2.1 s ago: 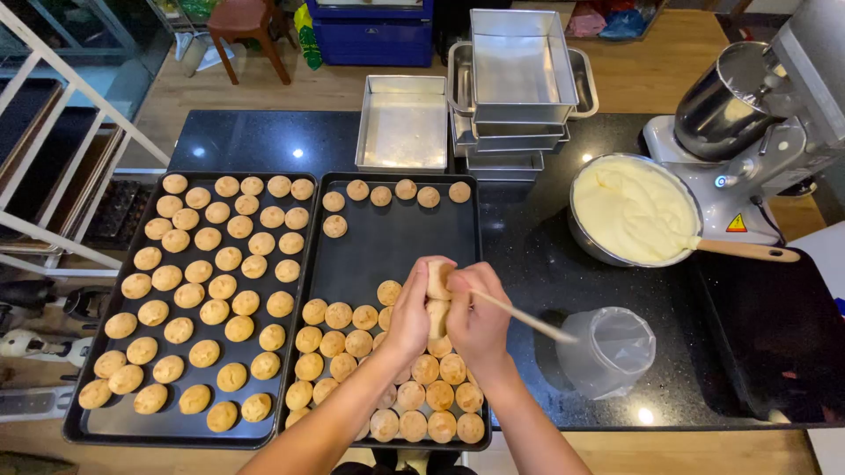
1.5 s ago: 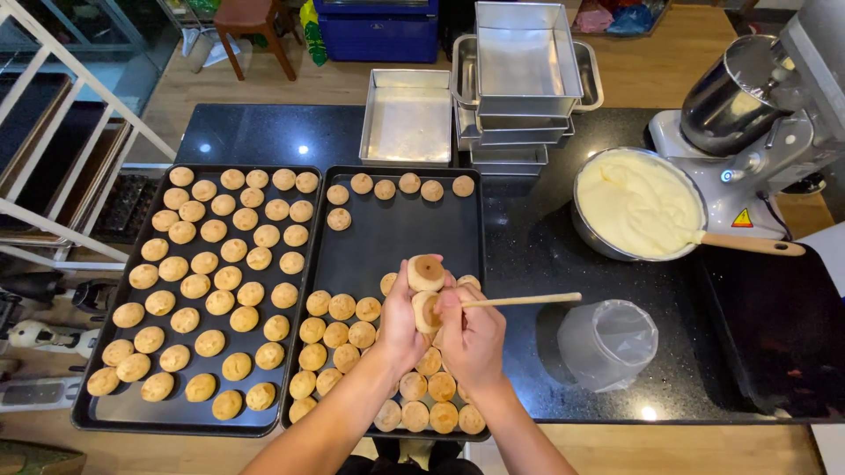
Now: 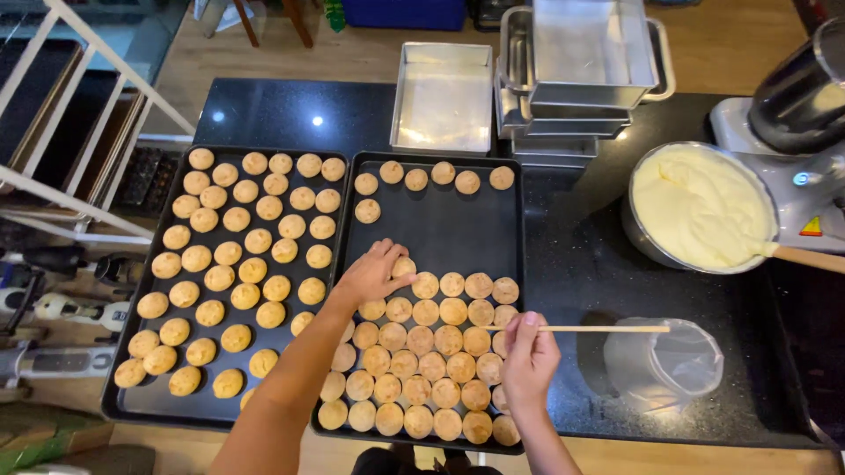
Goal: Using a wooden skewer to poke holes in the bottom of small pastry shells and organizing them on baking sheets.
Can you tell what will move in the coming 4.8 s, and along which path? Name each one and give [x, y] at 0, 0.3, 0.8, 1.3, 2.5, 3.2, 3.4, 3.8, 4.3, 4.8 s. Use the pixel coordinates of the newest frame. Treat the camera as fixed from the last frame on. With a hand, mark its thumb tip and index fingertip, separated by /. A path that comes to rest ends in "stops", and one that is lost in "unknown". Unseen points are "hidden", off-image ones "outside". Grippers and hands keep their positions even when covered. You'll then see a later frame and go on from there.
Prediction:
wooden skewer: [576, 329] [570, 328] [557, 326] [559, 325] [558, 287] [537, 265] [560, 290] [533, 322] [628, 359] [554, 335]
round golden pastry shell: [403, 268] [403, 278] [403, 278] [407, 278] [405, 287] stops
round golden pastry shell: [366, 183] [366, 183] [366, 183] [366, 183] hidden [439, 270] [452, 281] [454, 282] [455, 280] [442, 278]
round golden pastry shell: [367, 210] [367, 210] [367, 210] [367, 210] hidden [434, 311] [446, 323] [453, 324] [454, 317] [450, 308]
left hand: [415, 277]/[404, 256] [372, 244]/[382, 248] [378, 283]/[380, 275] [398, 295]/[404, 265] [400, 208]/[391, 194] [417, 262]/[449, 246] [431, 266]/[464, 251] [444, 275]/[470, 262] [434, 271]/[463, 257] [420, 270]/[445, 255]
right hand: [530, 316]/[511, 334] [522, 320]/[505, 338] [516, 321]/[500, 338] [517, 319]/[502, 338] [514, 282]/[498, 299] [469, 256]/[464, 275] [478, 271]/[472, 291] [474, 285]/[468, 289] [532, 305]/[513, 315] [478, 317]/[469, 329]

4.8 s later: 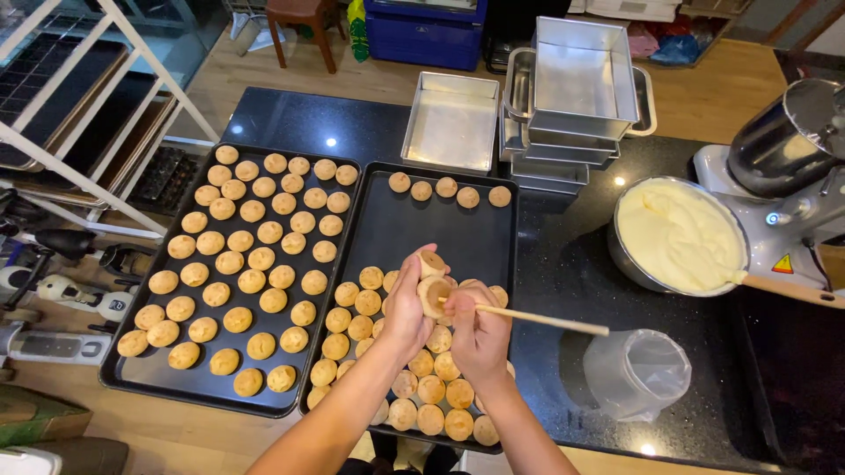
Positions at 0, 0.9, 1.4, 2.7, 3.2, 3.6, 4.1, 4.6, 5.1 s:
wooden skewer: [524, 315] [509, 308] [516, 275] [511, 294] [528, 304] [551, 313] [557, 290] [540, 285] [505, 311]
round golden pastry shell: [430, 265] [393, 229] [368, 245] stops
round golden pastry shell: [436, 296] hidden hidden [355, 263] stops
round golden pastry shell: [399, 182] [399, 182] [399, 174] hidden hidden [463, 304] [465, 307] [460, 307] [437, 277]
round golden pastry shell: [421, 190] [421, 190] [421, 190] [473, 245] [480, 269] [475, 270] [471, 274] [464, 276] [441, 247]
left hand: [411, 257]/[435, 246] [397, 232]/[388, 213] [408, 211]/[395, 177] [470, 249]/[481, 238] [462, 259]/[487, 257] [450, 256]/[481, 252] [445, 262]/[472, 257] [438, 269]/[463, 262] [420, 242]/[439, 238]
right hand: [458, 296]/[449, 306] [461, 279]/[453, 293] [476, 255]/[466, 269] [481, 256]/[475, 257] [486, 272]/[482, 277] [488, 296]/[479, 310] [501, 290]/[486, 311] [487, 293]/[477, 305] [464, 279]/[456, 285]

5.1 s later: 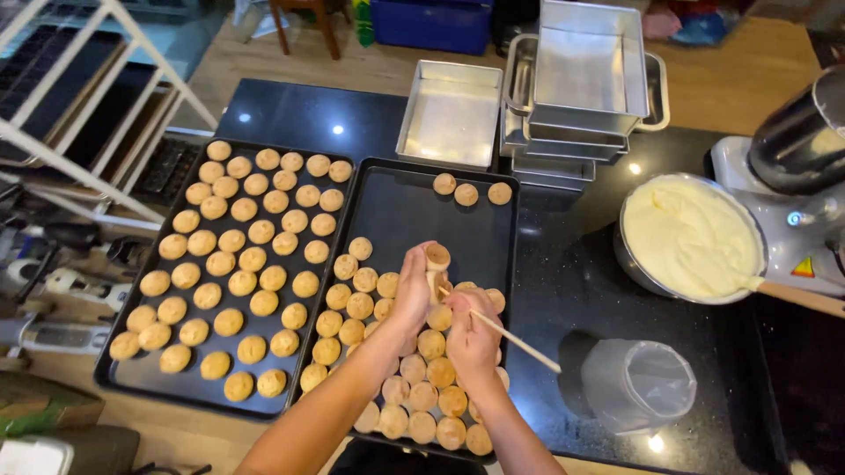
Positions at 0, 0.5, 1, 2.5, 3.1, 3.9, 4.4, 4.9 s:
wooden skewer: [502, 331] [543, 316] [565, 315] [575, 278] [557, 328] [540, 327] [573, 332] [599, 334]
round golden pastry shell: [434, 286] [406, 273] [380, 262] stops
round golden pastry shell: [437, 257] [410, 249] hidden [405, 262] stops
round golden pastry shell: [444, 183] [444, 183] hidden [476, 311] [472, 295] [474, 287] [457, 281] [442, 274]
round golden pastry shell: [466, 194] [466, 194] [475, 203] [483, 272] [474, 264] [471, 257] [453, 270] hidden
round golden pastry shell: [499, 193] [499, 193] [499, 193] [499, 193] [499, 193] [499, 193] [499, 193] [491, 221]
left hand: [417, 249]/[437, 245] [424, 260]/[420, 249] [482, 216]/[483, 192] [470, 258]/[496, 260] [452, 248]/[481, 247] [457, 240]/[471, 247] [466, 278]/[462, 260] [511, 225]/[515, 200]
right hand: [459, 296]/[450, 302] [500, 284]/[486, 293] [528, 288]/[510, 297] [527, 268]/[510, 279] [496, 295]/[487, 308] [502, 295]/[487, 300] [535, 300]/[518, 309] [561, 307]/[543, 314]

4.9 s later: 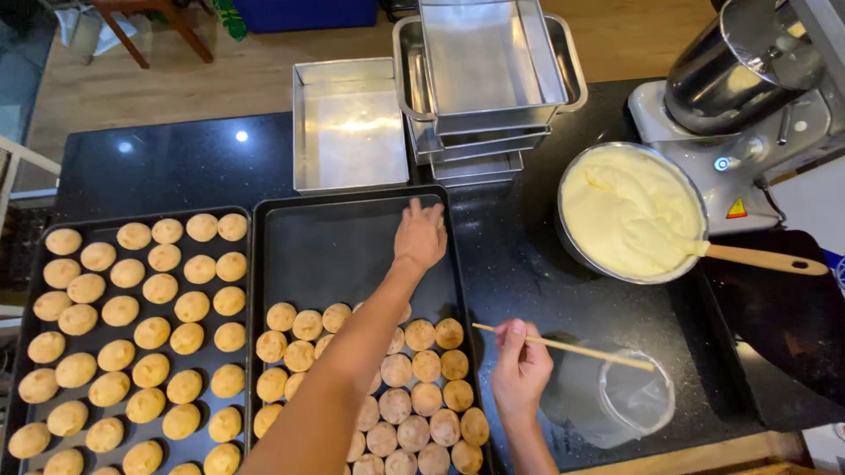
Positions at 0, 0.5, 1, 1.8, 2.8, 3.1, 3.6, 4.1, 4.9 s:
wooden skewer: [562, 346] [515, 330] [495, 321] [606, 366] [525, 310] [515, 305] [558, 375] [542, 354] [616, 396]
round golden pastry shell: [422, 246] [416, 318] [421, 302] [426, 286] [420, 302] stops
round golden pastry shell: [231, 267] [231, 267] [231, 267] [231, 267] [231, 267] [262, 285] [352, 340] [417, 368] [410, 339]
round golden pastry shell: [228, 301] [228, 301] [228, 301] [228, 301] hidden hidden [352, 413] [416, 446] [416, 391]
left hand: [442, 231]/[439, 203] [392, 281]/[431, 303] [416, 324]/[435, 325] [434, 294]/[423, 276] [234, 257]/[224, 235] [226, 256]/[217, 244] [306, 336]/[353, 299] [413, 375]/[437, 341] [379, 330]/[418, 310]
right hand: [516, 325]/[499, 336] [437, 325]/[434, 328] [437, 332]/[432, 338] [547, 343]/[526, 360] [469, 307]/[456, 327] [460, 306]/[448, 327] [435, 355]/[417, 362] [454, 368]/[447, 380] [525, 371]/[507, 390]

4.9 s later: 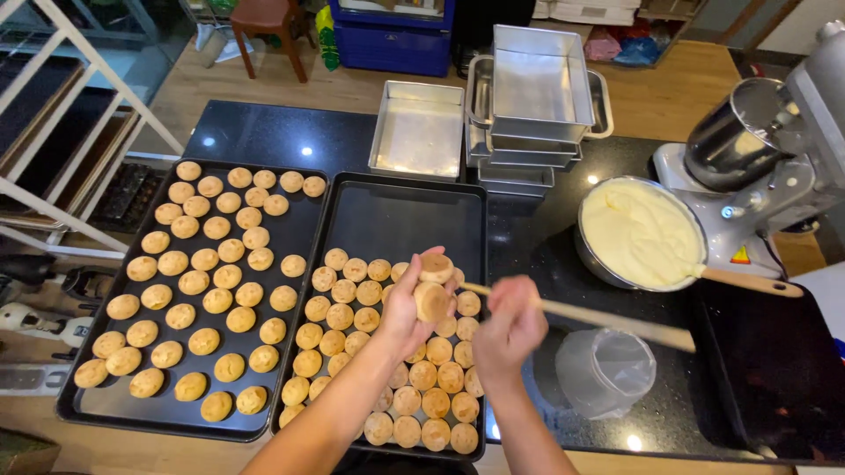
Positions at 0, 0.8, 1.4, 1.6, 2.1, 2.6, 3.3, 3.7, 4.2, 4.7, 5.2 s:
wooden skewer: [576, 313] [538, 314] [581, 348] [592, 358] [551, 312] [488, 248] [474, 236] [464, 285] [508, 239] [519, 285] [515, 306]
round golden pastry shell: [434, 268] [452, 280] [457, 267] [459, 263] [462, 255] stops
round golden pastry shell: [432, 302] [450, 316] [466, 279] stops
round golden pastry shell: [291, 181] [291, 181] [291, 181] [291, 181] [291, 181] [290, 176] [374, 230] [404, 250] [432, 267] stops
round golden pastry shell: [276, 205] [276, 205] [276, 205] [276, 205] [276, 205] [310, 227] [373, 269] [403, 288] [431, 311] [430, 296] [432, 299]
left hand: [414, 254]/[444, 250] [432, 269]/[452, 264] [480, 239]/[467, 227] [482, 248]/[469, 233] [420, 216]/[408, 207] [307, 194]/[292, 172] [350, 215]/[384, 213] [389, 236]/[413, 233] [420, 251]/[446, 250] [411, 242]/[446, 239] [413, 248]/[441, 247]
right hand: [513, 286]/[498, 303] [490, 303]/[472, 320] [545, 326]/[527, 337] [556, 335]/[534, 345] [517, 297]/[499, 312] [455, 246]/[443, 263] [411, 217]/[402, 233] [418, 244]/[413, 254] [451, 247]/[444, 261] [454, 275]/[445, 291] [456, 284]/[447, 298]

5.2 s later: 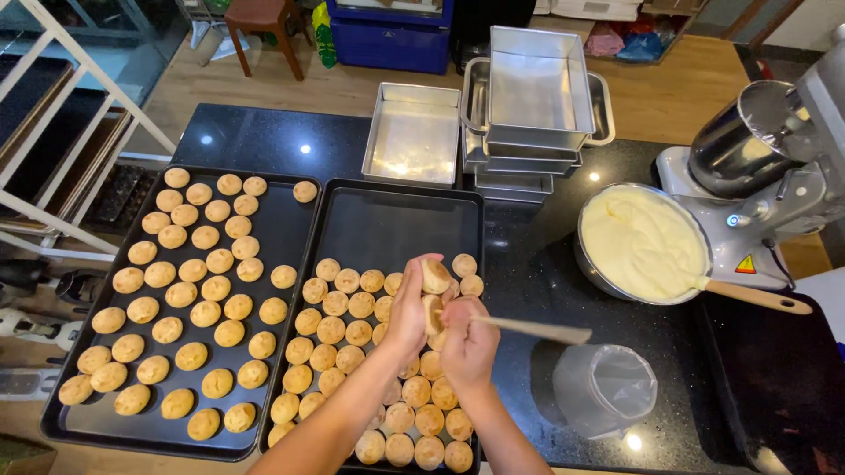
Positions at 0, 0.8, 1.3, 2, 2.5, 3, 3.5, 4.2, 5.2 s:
wooden skewer: [520, 326] [565, 332] [509, 259] [485, 245] [475, 241] [478, 263] [503, 235] [473, 344] [525, 317]
round golden pastry shell: [433, 314] [421, 276] [415, 259] stops
round golden pastry shell: [305, 191] [305, 191] [304, 197] [303, 205] [355, 227] [412, 267] [433, 287] [412, 268] [406, 235]
round golden pastry shell: [246, 205] [246, 205] [246, 205] [304, 236] [363, 269] [415, 308] [416, 306] [418, 304] hidden
left hand: [412, 261]/[442, 260] [450, 276]/[447, 255] [301, 197]/[307, 182] [314, 208]/[302, 192] [329, 211]/[369, 213] [391, 249]/[423, 252] [415, 274]/[443, 272] [382, 263]/[413, 256] [416, 237]/[409, 226]
right hand: [457, 302]/[448, 316] [526, 316]/[509, 328] [473, 253]/[460, 269] [449, 246]/[437, 262] [418, 227]/[408, 243] [427, 253]/[424, 267] [454, 257]/[448, 276] [428, 311]/[424, 314] [480, 300]/[466, 313]

